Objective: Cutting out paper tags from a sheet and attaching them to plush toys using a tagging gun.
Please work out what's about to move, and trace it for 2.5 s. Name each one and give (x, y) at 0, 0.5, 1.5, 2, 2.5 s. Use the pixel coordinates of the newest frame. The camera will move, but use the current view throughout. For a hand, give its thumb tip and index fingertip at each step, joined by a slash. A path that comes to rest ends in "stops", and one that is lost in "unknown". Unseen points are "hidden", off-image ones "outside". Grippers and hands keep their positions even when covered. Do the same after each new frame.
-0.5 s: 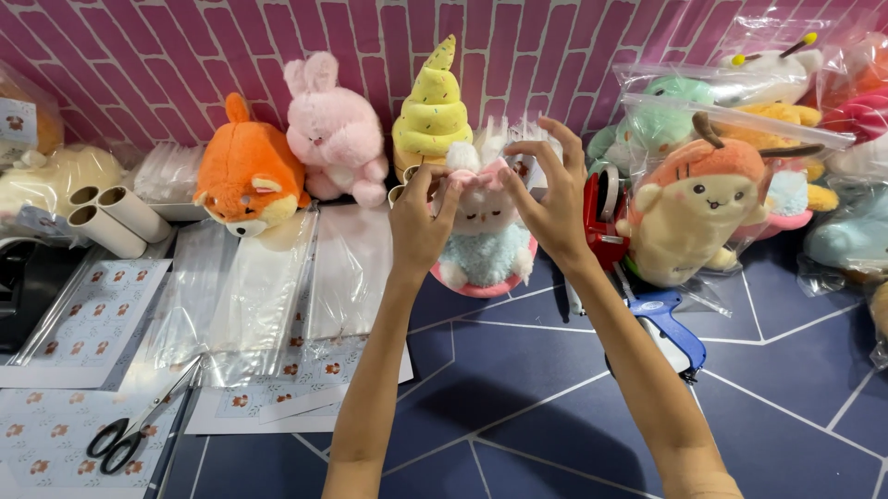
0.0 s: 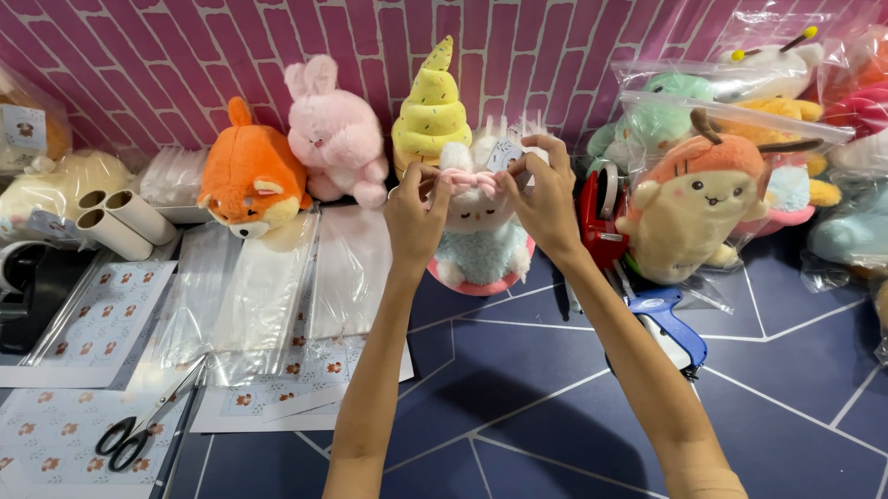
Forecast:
small light blue paper tag: (505, 155) (512, 178) (501, 155) (505, 163) (518, 164)
right hand: (500, 174)/(512, 179) (515, 171)/(513, 168) (487, 174)/(507, 177) (489, 175)/(501, 179) (490, 192)/(499, 159)

